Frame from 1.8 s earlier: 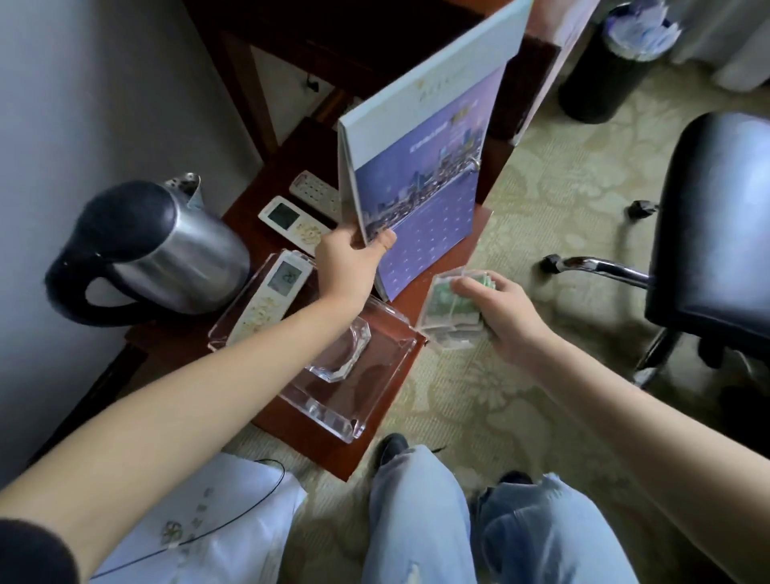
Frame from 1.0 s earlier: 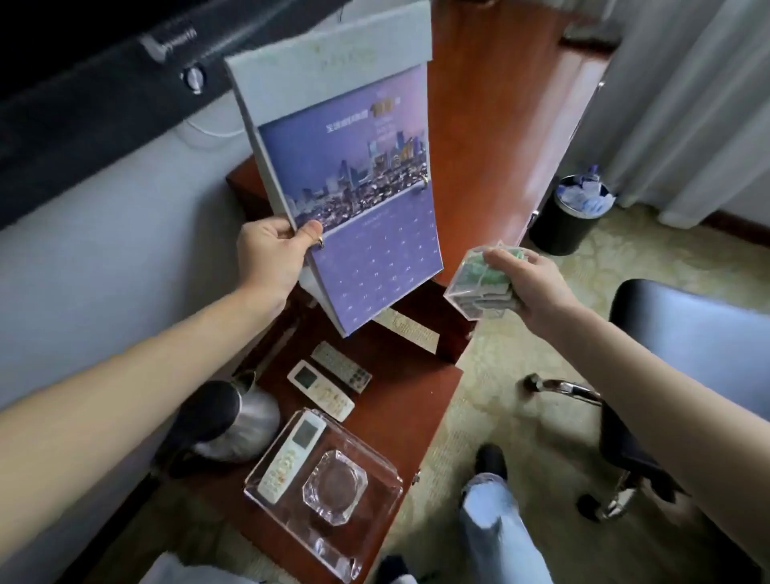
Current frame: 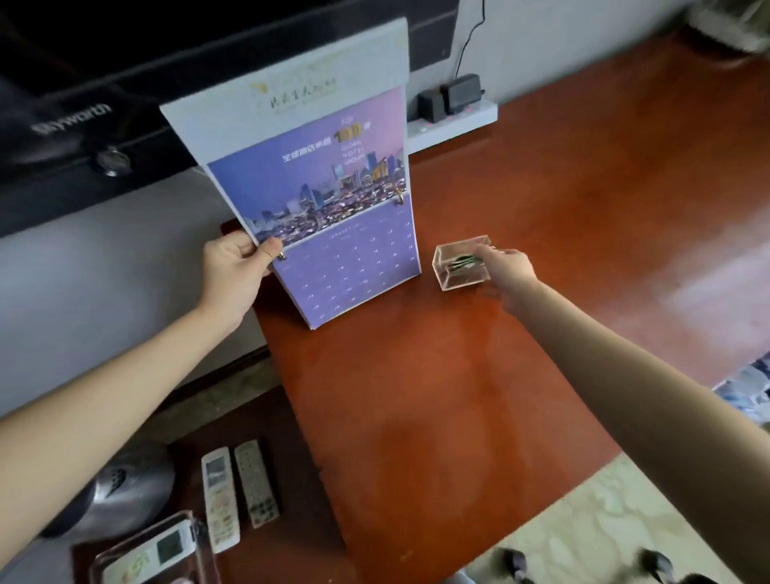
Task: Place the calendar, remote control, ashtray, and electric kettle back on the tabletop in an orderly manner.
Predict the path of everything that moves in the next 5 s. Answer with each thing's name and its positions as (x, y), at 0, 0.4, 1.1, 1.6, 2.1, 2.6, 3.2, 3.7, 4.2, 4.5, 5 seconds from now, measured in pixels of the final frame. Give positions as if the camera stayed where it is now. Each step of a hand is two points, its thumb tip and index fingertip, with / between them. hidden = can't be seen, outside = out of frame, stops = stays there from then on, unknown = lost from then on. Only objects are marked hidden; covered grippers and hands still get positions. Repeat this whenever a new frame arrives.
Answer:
purple desk calendar: (322, 193) (322, 189) (316, 194) (326, 221) stops
clear holder with green tea bags: (462, 263) (455, 256) (434, 197) stops
white air conditioner remote: (150, 555) (150, 555) (150, 555) (150, 555) (150, 555) (150, 555) (150, 555) (145, 573) outside outside outside
gray TV remote: (256, 483) (256, 483) (256, 483) (256, 483) (256, 483) (256, 483) (256, 483) (266, 500) (259, 567) outside outside
left hand: (277, 239)/(284, 242) (312, 286)/(306, 264) (305, 281)/(301, 265) (307, 350)/(312, 352) (261, 519)/(285, 498) outside outside/(187, 541) (162, 581)/(195, 538) outside/(186, 561) outside outside/(429, 583)
right hand: (474, 248)/(478, 256) (446, 285)/(468, 223) (441, 212)/(443, 165) (452, 295)/(437, 281) (344, 576)/(336, 549) outside (231, 565)/(257, 533) (270, 535)/(297, 514) outside/(288, 554) outside outside

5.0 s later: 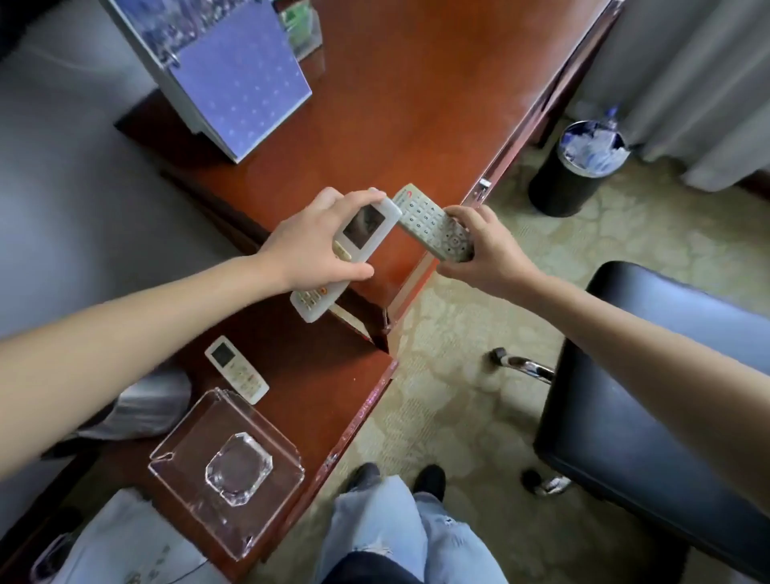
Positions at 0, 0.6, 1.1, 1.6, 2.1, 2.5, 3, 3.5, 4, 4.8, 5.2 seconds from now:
white air conditioner remote: (346, 256) (358, 80) (357, 30) (352, 27) (348, 28) (349, 26) (353, 14) stops
gray TV remote: (433, 223) (428, 59) (388, 6) outside (368, 3) (368, 4) outside stops
left hand: (371, 269)/(382, 193) (381, 84)/(375, 23) (375, 16)/outside (363, 1)/outside (356, 4)/(310, 3) (355, 1)/outside (377, 49)/(363, 28) (417, 154)/(409, 121) (418, 336)/(414, 303) (249, 489)/(230, 429) (244, 501)/(242, 428)
right hand: (437, 264)/(444, 206) (435, 87)/(434, 46) (408, 19)/outside outside outside outside (402, 25)/(387, 20) (451, 147)/(440, 129) (458, 306)/(447, 275) (281, 422)/(279, 395) (241, 389)/(249, 360)

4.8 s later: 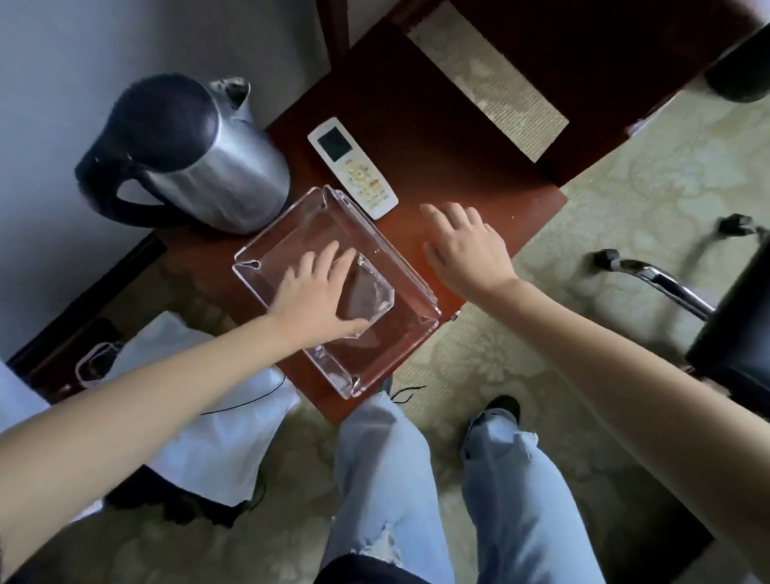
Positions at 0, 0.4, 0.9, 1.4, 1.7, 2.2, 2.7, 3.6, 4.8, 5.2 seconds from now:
white air conditioner remote: (353, 167) (348, 162) (391, 176) (600, 62) outside outside outside outside outside outside
octagonal glass ashtray: (359, 295) (364, 295) (363, 285) (505, 188) outside outside outside outside outside outside
left hand: (370, 319)/(347, 241) (355, 335)/(359, 245) (345, 332)/(361, 243) (499, 275)/(528, 86) outside outside outside outside outside outside
right hand: (429, 241)/(427, 205) (362, 194)/(374, 156) (400, 215)/(422, 166) (591, 148)/(636, 73) outside outside outside outside outside outside

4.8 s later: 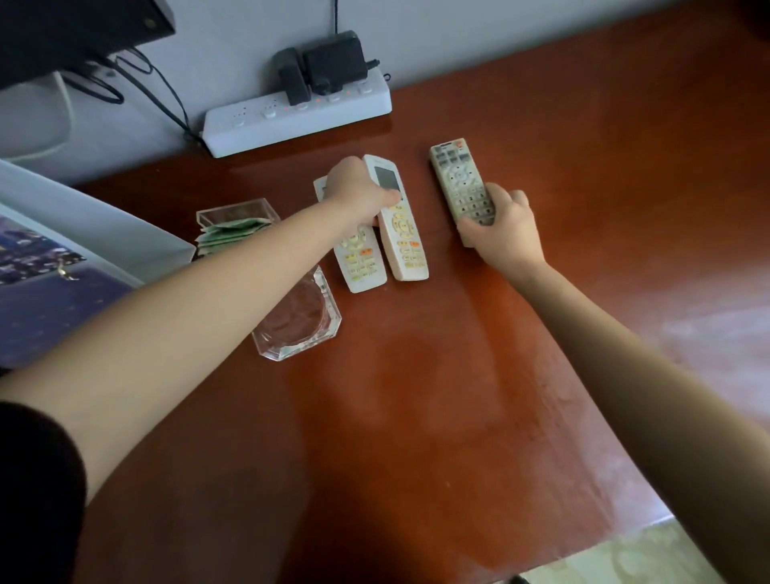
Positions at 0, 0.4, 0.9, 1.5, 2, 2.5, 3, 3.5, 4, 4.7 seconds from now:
gray TV remote: (463, 189) (428, 204) (421, 203) stops
left hand: (396, 195)/(378, 185) (383, 307)/(342, 209) (385, 292)/(348, 216) (385, 291)/(371, 225) (285, 478)/(312, 420) outside outside outside outside outside
right hand: (464, 215)/(486, 180) (425, 222)/(450, 190) (421, 219)/(447, 180) (445, 238)/(449, 203) (346, 476)/(348, 426) outside outside outside outside outside

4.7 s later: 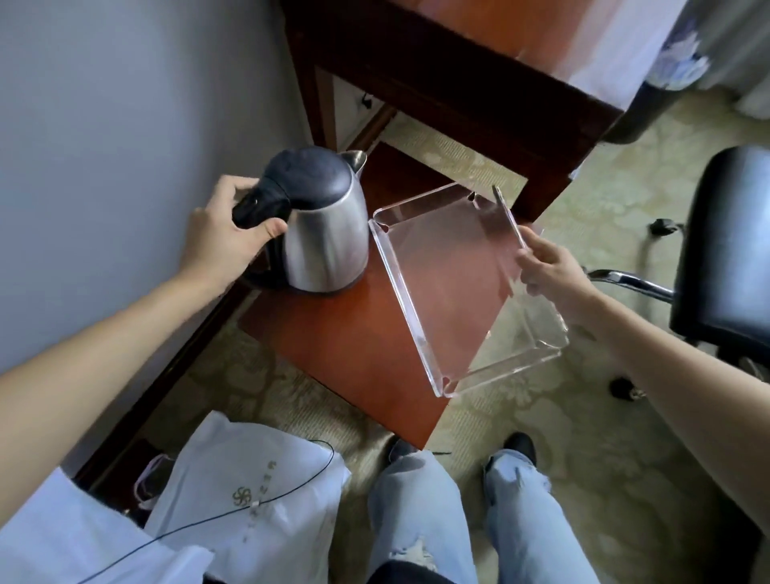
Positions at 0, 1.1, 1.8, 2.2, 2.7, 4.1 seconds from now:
clear rectangular tray: (463, 289) outside outside outside outside outside
steel electric kettle: (309, 219) outside outside outside outside outside
left hand: (285, 221)/(260, 187) outside outside outside outside outside
right hand: (515, 250)/(505, 219) outside outside outside outside outside

